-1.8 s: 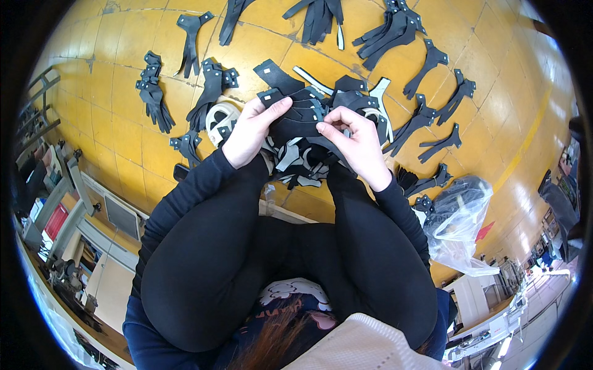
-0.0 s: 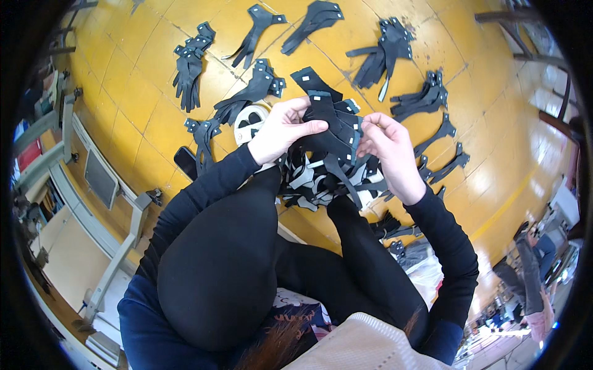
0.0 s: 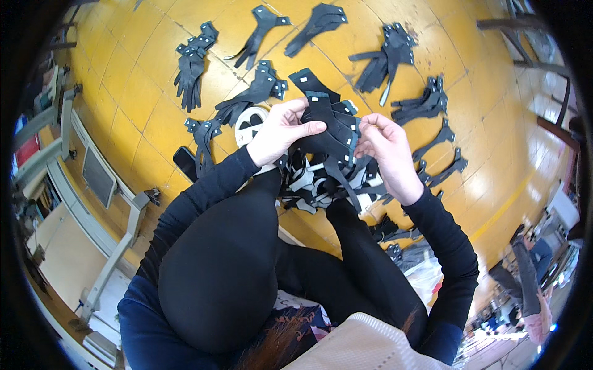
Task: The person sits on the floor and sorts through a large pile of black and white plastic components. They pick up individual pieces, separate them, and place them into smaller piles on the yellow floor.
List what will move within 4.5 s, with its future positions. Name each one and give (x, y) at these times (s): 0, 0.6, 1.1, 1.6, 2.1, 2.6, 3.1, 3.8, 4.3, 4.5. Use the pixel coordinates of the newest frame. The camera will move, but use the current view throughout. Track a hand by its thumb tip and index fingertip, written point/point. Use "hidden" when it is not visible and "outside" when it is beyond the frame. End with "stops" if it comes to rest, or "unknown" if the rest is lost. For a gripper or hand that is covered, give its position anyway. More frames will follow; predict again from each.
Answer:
bunch of black Y-shaped pieces: (326, 122) (237, 104) (228, 101) (208, 93) (165, 91) (176, 84) (201, 88) (217, 90) (221, 88) (223, 87)
black Y-shaped piece with white stickers: (334, 167) (262, 154) stops
black Y-shaped piece with white stickers: hidden (248, 119) (244, 118) (232, 123) (252, 99) (267, 92) (267, 87) stops
left hand: (323, 129)/(326, 112) (237, 95)/(235, 94) (229, 94)/(224, 92) (206, 85)/(205, 83) (159, 86)/(157, 83) (172, 77)/(170, 77) (198, 76)/(194, 73) (208, 78)/(210, 75) (203, 82)/(211, 73) (208, 83)/(213, 70)
right hand: (363, 125)/(359, 128) (258, 109)/(258, 116) (256, 112)/(256, 117) (242, 136)/(243, 136) (268, 103)/(270, 103) (290, 93)/(294, 93) (233, 119)/(235, 112) (233, 111)/(234, 108) (237, 109)/(239, 100) (241, 104)/(242, 97)

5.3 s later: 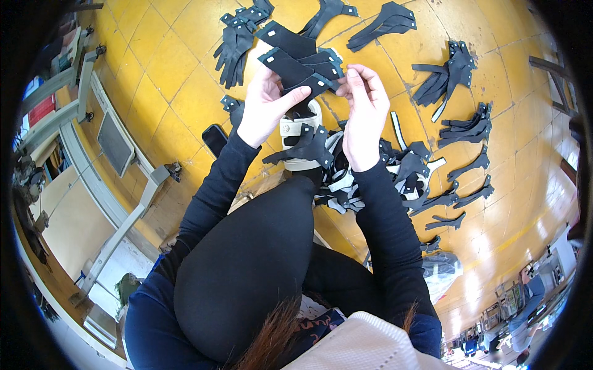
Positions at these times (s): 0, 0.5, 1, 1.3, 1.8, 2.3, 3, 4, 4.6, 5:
bunch of black Y-shaped pieces: (298, 67) (300, 65) (301, 64) (303, 64) (309, 60) (304, 59) (325, 82) (313, 125) (302, 127) (305, 130)
black Y-shaped piece with white stickers: hidden hidden hidden (298, 74) (304, 73) (416, 96) (401, 230) (409, 217) (408, 208) (412, 209)
right hand: (353, 73)/(349, 66) (350, 75)/(344, 72) (348, 75)/(337, 74) (322, 82)/(323, 74) (321, 87)/(321, 82) (407, 95)/(391, 94) (390, 234)/(391, 222) (376, 213)/(381, 198) (377, 199)/(377, 200) (380, 200)/(379, 199)

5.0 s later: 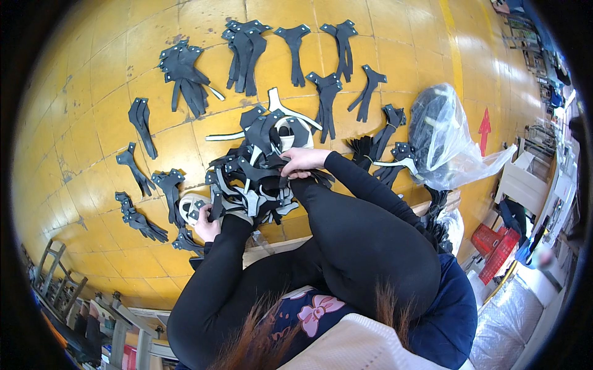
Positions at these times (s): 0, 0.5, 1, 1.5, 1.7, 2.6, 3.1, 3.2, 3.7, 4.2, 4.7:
bunch of black Y-shaped pieces: (212, 206) (214, 205) (214, 206) (213, 208) (216, 205) (193, 175) (205, 175) (204, 176) (202, 175) (171, 186) (170, 183)
black Y-shaped piece with white stickers: (276, 163) (276, 161) (277, 160) (370, 117) (373, 88) (370, 79) stops
black forked strap piece: (260, 171) (260, 171) (260, 171) (260, 171) (260, 171) (260, 171) (275, 178) (279, 175) (279, 186) (266, 176) (267, 174)
left hand: (211, 219)/(209, 207) (213, 218)/(210, 207) (213, 217)/(211, 206) (212, 216)/(211, 206) (214, 214)/(211, 205) (190, 187)/(189, 180) (205, 186)/(204, 177) (205, 186)/(204, 178) (201, 185)/(201, 175) (173, 198)/(175, 191) (215, 223)/(205, 214)
right hand: (284, 175)/(287, 173) (286, 172)/(286, 171) (289, 171)/(287, 169) (369, 94)/(370, 97) (372, 79)/(376, 81) (302, 126)/(306, 117) (276, 166)/(272, 161) (277, 161)/(273, 155) (277, 178)/(271, 175) (278, 167)/(272, 161) (280, 163)/(273, 157)

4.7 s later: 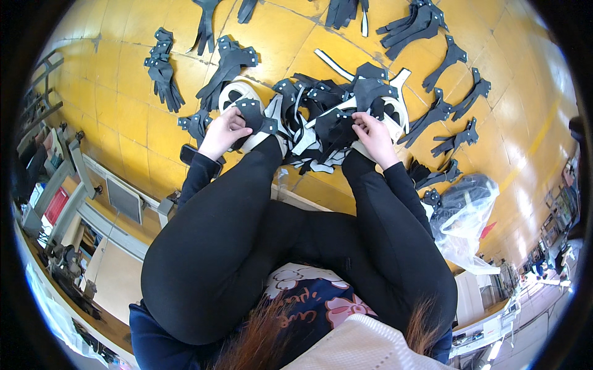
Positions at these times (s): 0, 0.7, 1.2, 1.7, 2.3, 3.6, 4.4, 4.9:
black forked strap piece: (335, 127) (332, 126) (327, 127) (331, 128) (336, 129) (336, 127) (357, 114) (347, 121)
left hand: (248, 131)/(244, 115) (253, 98)/(255, 83) (279, 107)/(282, 95) (314, 125)/(311, 115) (171, 59)/(177, 55) (327, 147)/(339, 136) (333, 134)/(344, 129) (333, 139)/(344, 131)
right hand: (355, 128)/(354, 118) (350, 124)/(348, 111) (324, 116)/(322, 109) (337, 138)/(330, 130) (360, 120)/(354, 110) (348, 126)/(348, 125) (378, 111)/(377, 107) (357, 124)/(357, 120)

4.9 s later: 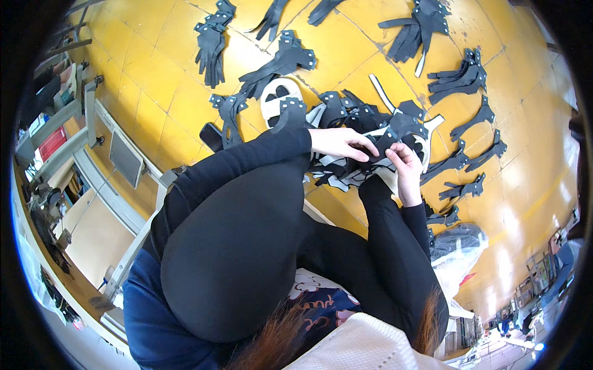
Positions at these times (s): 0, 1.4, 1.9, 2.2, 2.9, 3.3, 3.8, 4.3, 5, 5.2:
black forked strap piece: (382, 148) (399, 143) (416, 143) (390, 155) (396, 154) (437, 155) (423, 174) (373, 154) hidden hidden
left hand: (366, 161)/(376, 157) (360, 156)/(373, 153) (360, 155)/(370, 152) (375, 187)/(391, 175) (382, 185)/(391, 180) (383, 176)/(396, 172) (355, 121)/(358, 117) (335, 117)/(349, 108) (328, 121)/(338, 113) (331, 113)/(343, 100)
right hand: (388, 153)/(389, 150) (416, 148)/(416, 146) (438, 150)/(438, 148) (403, 163)/(404, 161) (401, 167)/(401, 154) (444, 157)/(444, 159) (427, 178)/(425, 173) (389, 157)/(391, 143) (360, 136)/(357, 124) (354, 144)/(353, 129)

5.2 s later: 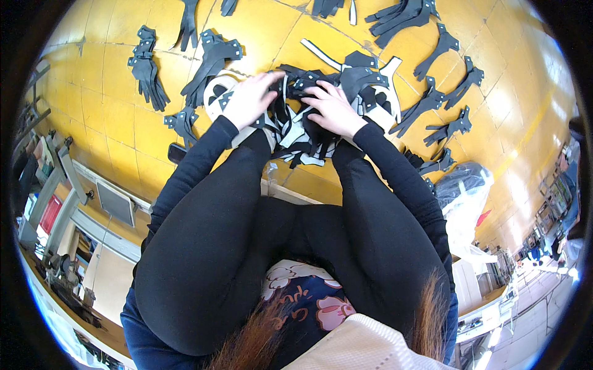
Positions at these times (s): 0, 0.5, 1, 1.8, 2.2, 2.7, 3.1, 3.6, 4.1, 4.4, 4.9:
black Y-shaped piece with white stickers: (232, 110) (232, 110) (236, 113) (243, 118) (239, 112) (260, 60) (346, 71) (323, 78) (313, 73) (303, 66) (293, 62)
black Y-shaped piece with white stickers: hidden (310, 111) (311, 84) (320, 111) (336, 107) (346, 71) (387, 53) (340, 73) (333, 69) (315, 67) (307, 63)
left hand: (275, 94)/(282, 76) (226, 64)/(229, 52) (290, 100)/(298, 96) (241, 106)/(238, 99) (239, 132)/(224, 125) (257, 74)/(264, 83) (328, 68)/(344, 93) (323, 83)/(331, 91) (320, 81)/(329, 80) (305, 63)/(326, 71) (298, 61)/(318, 69)
right hand: (312, 116)/(306, 101) (322, 120)/(315, 115) (340, 108)/(330, 95) (338, 122)/(331, 113) (341, 108)/(339, 105) (351, 90)/(346, 83) (392, 71)/(386, 59) (362, 93)/(358, 77) (361, 98)/(357, 78) (357, 102)/(352, 78) (353, 101)/(349, 82)

